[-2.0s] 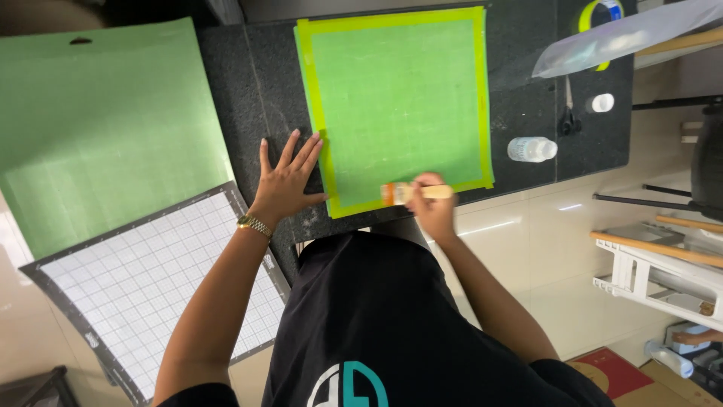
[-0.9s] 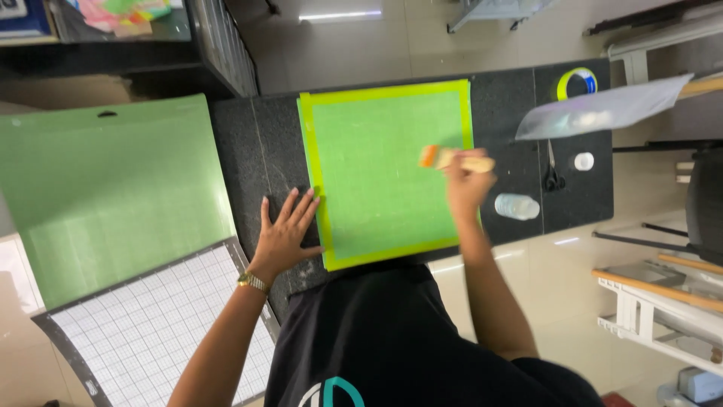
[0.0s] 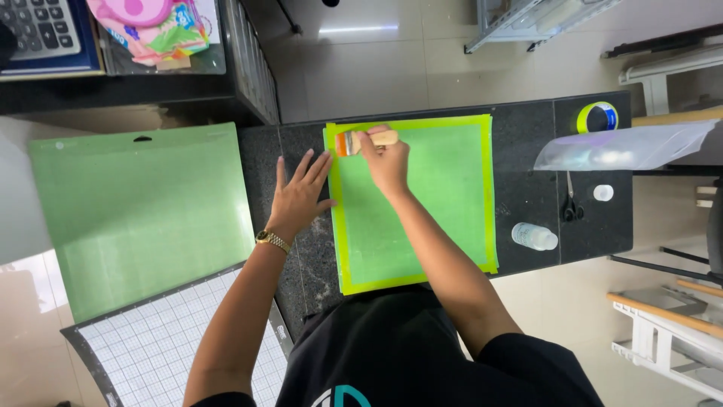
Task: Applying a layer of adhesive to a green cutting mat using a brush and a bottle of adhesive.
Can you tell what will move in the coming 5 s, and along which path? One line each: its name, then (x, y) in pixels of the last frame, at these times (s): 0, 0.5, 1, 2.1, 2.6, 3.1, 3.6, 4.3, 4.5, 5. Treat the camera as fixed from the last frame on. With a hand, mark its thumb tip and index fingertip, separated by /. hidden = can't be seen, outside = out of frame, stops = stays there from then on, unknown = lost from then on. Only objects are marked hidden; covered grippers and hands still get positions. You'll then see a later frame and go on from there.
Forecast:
wooden-handled brush with orange bristles: (365, 141) (388, 143) (387, 139) (424, 268) (496, 131) (479, 266) (483, 185) (420, 275) (441, 275) (369, 272)
right hand: (361, 136)/(366, 137) (386, 138)/(390, 136) (384, 131)/(384, 136) (420, 275)/(418, 274) (481, 128)/(483, 124) (473, 270)/(472, 263) (478, 185)/(476, 182) (412, 276)/(415, 275) (434, 273)/(433, 272) (362, 275)/(361, 276)

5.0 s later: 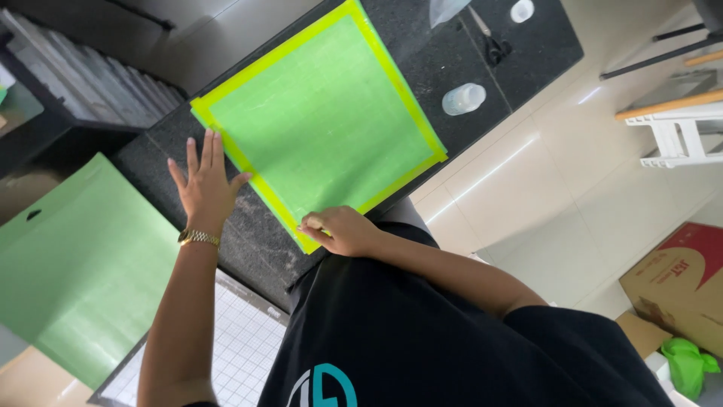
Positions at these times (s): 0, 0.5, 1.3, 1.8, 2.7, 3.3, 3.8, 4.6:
wooden-handled brush with orange bristles: (311, 224) (330, 209) (280, 179) (223, 96) (289, 219) (265, 177) (304, 197) (343, 138)
right hand: (302, 230)/(307, 231) (324, 214)/(323, 213) (277, 180)/(278, 190) (213, 96)/(216, 99) (286, 231)/(286, 224) (263, 180)/(259, 179) (307, 204)/(301, 207) (344, 141)/(338, 140)

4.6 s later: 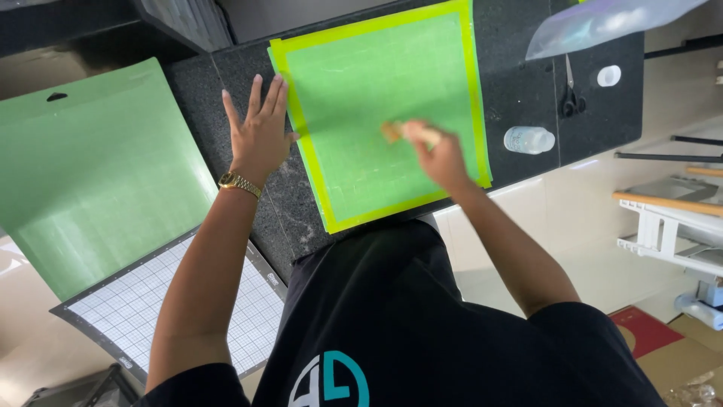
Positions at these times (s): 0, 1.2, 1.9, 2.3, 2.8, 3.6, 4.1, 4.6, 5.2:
wooden-handled brush with orange bristles: (411, 133) (504, 211) (517, 216) (515, 215) (517, 216) (512, 216) stops
left hand: (298, 134)/(284, 83) (302, 138)/(300, 121) (359, 190)/(356, 188) (360, 188)/(356, 188) (339, 169)/(336, 170) (359, 195)/(355, 191) (360, 190)/(356, 189) (360, 188)/(354, 188) (353, 190)/(347, 189)
right hand: (410, 137)/(405, 133) (511, 207)/(504, 201) (524, 213)/(517, 207) (522, 211)/(516, 206) (525, 213)/(518, 206) (517, 211)/(512, 205) stops

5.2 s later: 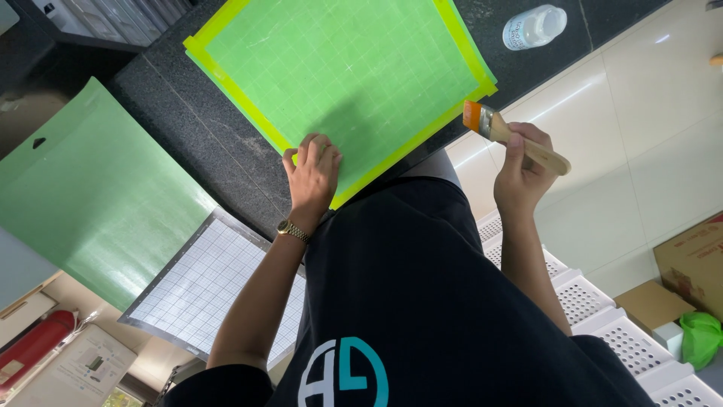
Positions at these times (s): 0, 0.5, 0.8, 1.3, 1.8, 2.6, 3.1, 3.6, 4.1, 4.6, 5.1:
wooden-handled brush with orange bristles: (515, 138) (515, 138) (515, 139) (514, 137) (508, 131) (480, 120) (481, 121) (410, 120) (403, 118) (390, 127) (315, 55)
left hand: (339, 154)/(333, 155) (337, 157)/(330, 159) (333, 156)/(328, 159) (268, 107)/(284, 111) (239, 38)/(268, 31) outside outside (268, 152)/(236, 124) (331, 198)/(293, 159) (329, 191)/(297, 156) (320, 184)/(294, 145)
right hand: (521, 134)/(515, 127) (521, 134)/(514, 127) (522, 135)/(514, 128) (519, 130)/(515, 125) (510, 123)/(506, 118) (477, 117)/(475, 109) (479, 120)/(477, 112) (413, 115)/(417, 106) (398, 117)/(397, 113) (386, 127)/(383, 122) (307, 56)/(304, 54)

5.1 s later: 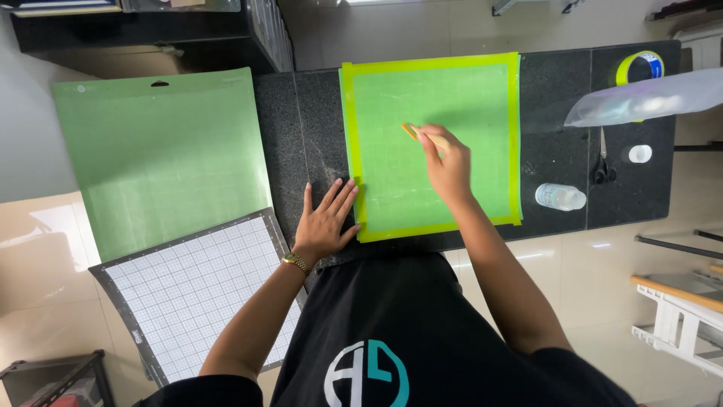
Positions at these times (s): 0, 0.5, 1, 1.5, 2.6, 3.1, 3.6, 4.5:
wooden-handled brush with orange bristles: (427, 137) (393, 197) (384, 110) (410, 216) (446, 231) (403, 229) (403, 224) (496, 103)
right hand: (421, 135)/(419, 132) (397, 205)/(382, 201) (384, 107)/(376, 108) (401, 218)/(401, 212) (436, 227)/(436, 227) (395, 228)/(394, 227) (398, 224)/(395, 220) (491, 106)/(488, 106)

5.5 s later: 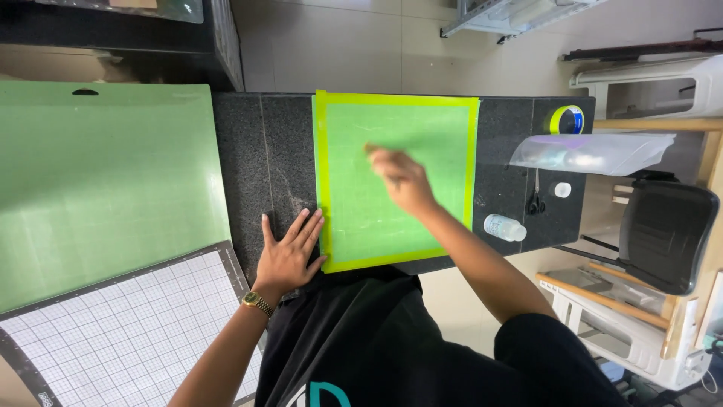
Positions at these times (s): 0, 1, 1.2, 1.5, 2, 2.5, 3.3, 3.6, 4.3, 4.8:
wooden-handled brush with orange bristles: (384, 163) (350, 125) (346, 216) (359, 176) (367, 263) (451, 245) (463, 242) (420, 231) (380, 222) (454, 151)
right hand: (378, 168)/(374, 171) (347, 128)/(337, 126) (350, 220)/(332, 221) (357, 180)/(352, 182) (355, 267)/(352, 268) (447, 242)/(446, 237) (455, 237)/(453, 235) (413, 235)/(412, 230) (368, 230)/(365, 224) (452, 153)/(454, 147)

